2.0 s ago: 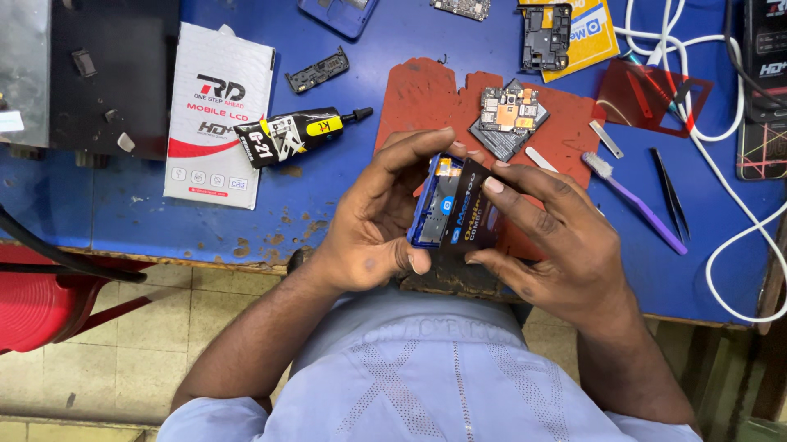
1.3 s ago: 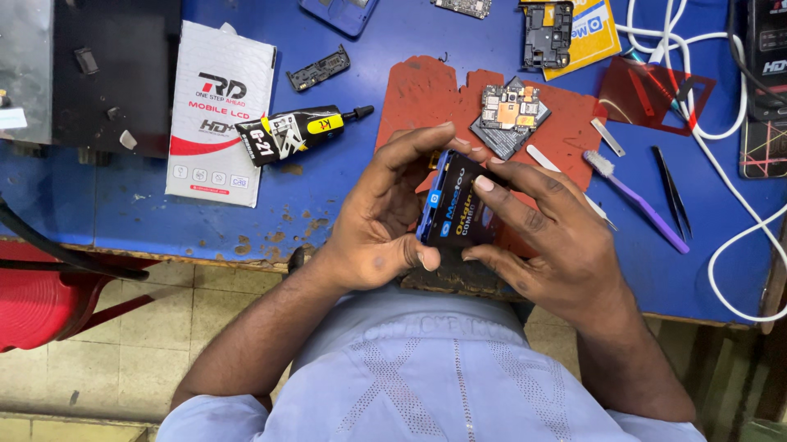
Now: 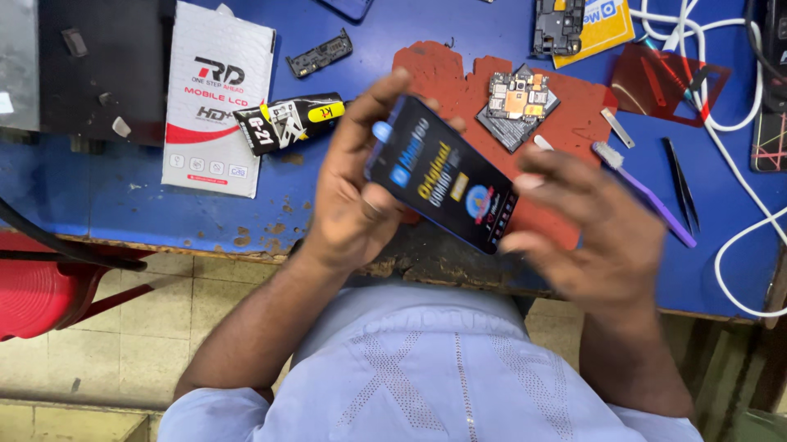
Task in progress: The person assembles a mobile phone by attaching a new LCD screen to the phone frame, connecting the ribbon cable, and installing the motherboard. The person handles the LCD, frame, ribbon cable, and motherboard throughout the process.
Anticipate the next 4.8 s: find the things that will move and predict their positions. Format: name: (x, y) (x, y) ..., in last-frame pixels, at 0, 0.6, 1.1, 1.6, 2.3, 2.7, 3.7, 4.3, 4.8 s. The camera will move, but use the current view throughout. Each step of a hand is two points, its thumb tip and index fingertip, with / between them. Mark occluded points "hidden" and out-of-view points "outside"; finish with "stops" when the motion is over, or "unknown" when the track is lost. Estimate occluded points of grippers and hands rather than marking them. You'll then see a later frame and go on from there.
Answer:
blue phone frame with LCD screen: (443, 174) (430, 159) (435, 160) (454, 122) (477, 202) (472, 208) (471, 183) (507, 136) (488, 164)
left hand: (377, 205)/(397, 89) (351, 159)/(379, 77) (382, 148)/(369, 61) (433, 153)/(427, 110) (472, 210)/(474, 188) (458, 189)/(447, 188) (456, 172)/(439, 180) (459, 194)/(463, 144) (464, 146)/(459, 127)
right hand: (499, 240)/(528, 176) (473, 228)/(475, 190) (490, 210)/(489, 172) (529, 192)/(499, 159) (507, 199)/(511, 181) (496, 210)/(506, 202) (466, 238)/(528, 165) (516, 180)/(525, 155) (499, 202)/(503, 164)

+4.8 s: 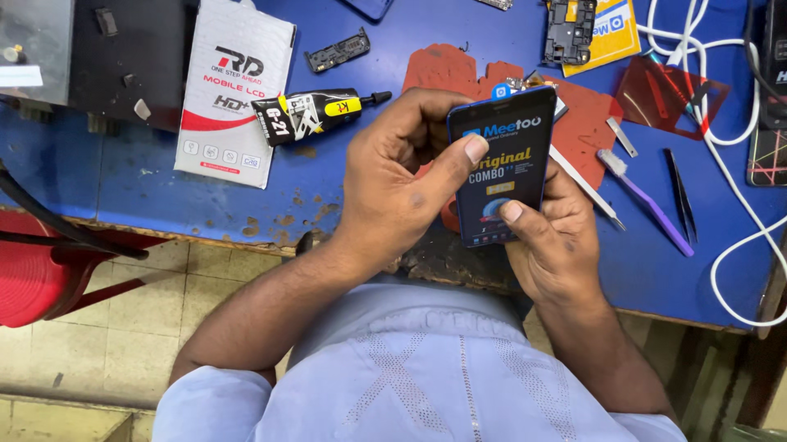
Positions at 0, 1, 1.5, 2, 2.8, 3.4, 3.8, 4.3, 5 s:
blue phone frame with LCD screen: (499, 166) (537, 165) (476, 174) (463, 188) (477, 192) (478, 196) (477, 198) stops
left hand: (477, 147)/(473, 128) (413, 157)/(416, 123) (348, 160)/(332, 191) (420, 200)/(417, 169) (472, 223)/(491, 155) (468, 229)/(489, 159) (468, 230)/(487, 161) (464, 230)/(487, 162) (461, 231)/(482, 162)
right hand: (508, 204)/(513, 167) (543, 192)/(556, 168) (491, 193)/(492, 186) (503, 217)/(502, 206) (527, 225)/(517, 196) (525, 226)/(519, 200) (524, 226)/(519, 204) (524, 233)/(515, 205) (517, 235)/(510, 203)

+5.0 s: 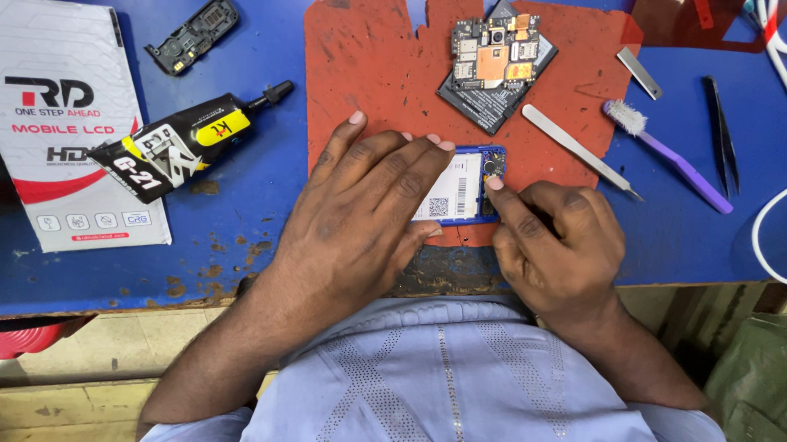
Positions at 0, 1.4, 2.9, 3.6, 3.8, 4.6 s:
small flat metal blade: (639, 72) (639, 72) (639, 72) (639, 72) (577, 110) (364, 238)
left hand: (431, 236)/(444, 147) (438, 236)/(451, 152) (340, 254)/(345, 230) (350, 222)/(347, 212) stops
right hand: (513, 216)/(497, 183) (522, 213)/(502, 181) (481, 233)/(492, 181) (739, 112)/(739, 90) (697, 83)/(704, 53) (395, 241)/(393, 212)

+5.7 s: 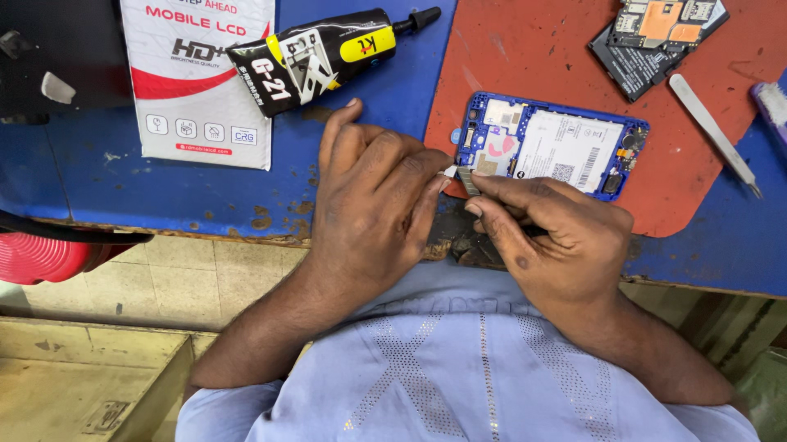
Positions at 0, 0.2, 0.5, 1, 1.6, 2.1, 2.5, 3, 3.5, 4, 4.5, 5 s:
small flat metal blade: (469, 182) (468, 183) (467, 183) (461, 186) (535, 212) (561, 193) (560, 193) (560, 193) (601, 183) (595, 181) stops
left hand: (438, 180)/(443, 164) (439, 181)/(444, 164) (439, 181)/(443, 164) (436, 187)/(456, 161) (453, 206)/(477, 165) (438, 202)/(489, 159) (438, 209)/(487, 163) (457, 207)/(488, 168) (432, 203)/(458, 174) (436, 205)/(453, 183) (440, 199)/(442, 184) (441, 209)/(447, 180)
right hand: (478, 201)/(484, 176) (479, 200)/(481, 177) (478, 203)/(480, 178) (474, 206)/(478, 181) (552, 220)/(556, 201) (569, 198)/(580, 189) (564, 200)/(580, 187) (562, 201)/(579, 187) (602, 190)/(619, 180) stops

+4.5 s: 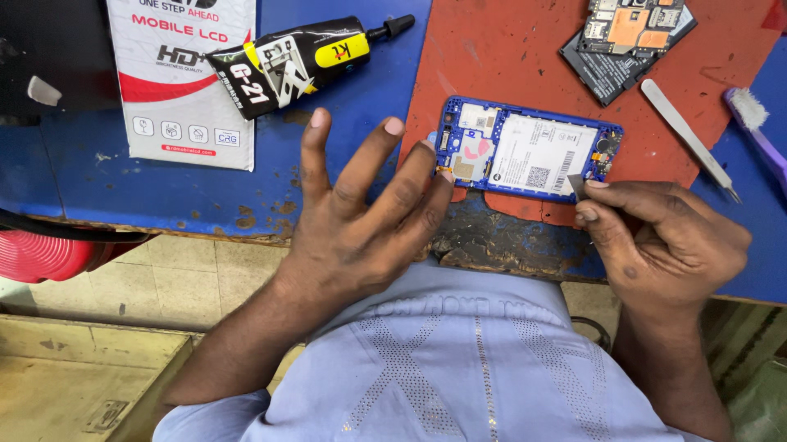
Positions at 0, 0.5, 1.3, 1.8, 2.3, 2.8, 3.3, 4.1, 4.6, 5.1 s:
blue phone frame with LCD screen: (529, 150) (530, 150) (527, 154) (527, 155) (528, 154) (533, 155) (527, 151) (525, 154) (515, 156) (484, 128)
small flat metal blade: (577, 185) (576, 187) (672, 173) (656, 157) (657, 157) (656, 159) hidden hidden hidden hidden
silver tweezers: (690, 139) (690, 139) (690, 139) (670, 141) (673, 156) stops
left hand: (427, 203)/(429, 187) (429, 213)/(434, 183) (427, 205)/(440, 182) (433, 188)/(451, 156) (443, 184)/(449, 147) (431, 183)/(445, 164) (443, 196)/(442, 176) (431, 198)/(435, 172) (435, 202)/(437, 174) (438, 200)/(434, 169)
right hand: (582, 192)/(601, 184) (585, 193)/(604, 185) (676, 184)/(692, 176) (663, 173)/(677, 164) (658, 170)/(675, 161) (676, 177)/(688, 171) (654, 119)/(663, 99) (658, 107)/(673, 109) (558, 155)/(569, 136) (469, 176)/(458, 163)

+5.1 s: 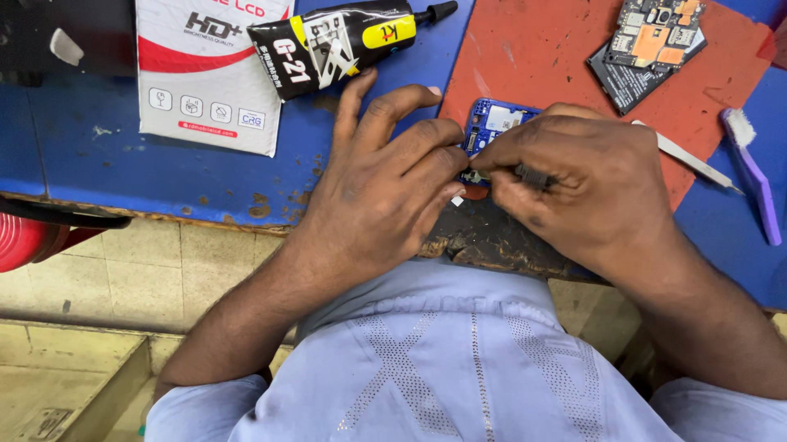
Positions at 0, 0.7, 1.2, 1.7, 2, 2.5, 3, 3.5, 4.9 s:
blue phone frame with LCD screen: (510, 124) (516, 123) (515, 122) (510, 126) (510, 123) (515, 123) (526, 124) (526, 124) (528, 145)
left hand: (458, 193)/(459, 162) (457, 194)/(459, 158) (457, 191)/(458, 158) (457, 194)/(463, 159) (456, 194)/(466, 158) (454, 196)/(463, 155) (449, 191)/(464, 153) (445, 187)/(460, 154) (457, 200)/(456, 192)
right hand: (492, 170)/(485, 157) (489, 173)/(484, 156) (490, 174)/(482, 159) (498, 166)/(494, 146) (494, 183)/(484, 160) (493, 188)/(487, 165) (495, 197)/(482, 179) (492, 203)/(481, 183) (534, 170)/(531, 161)

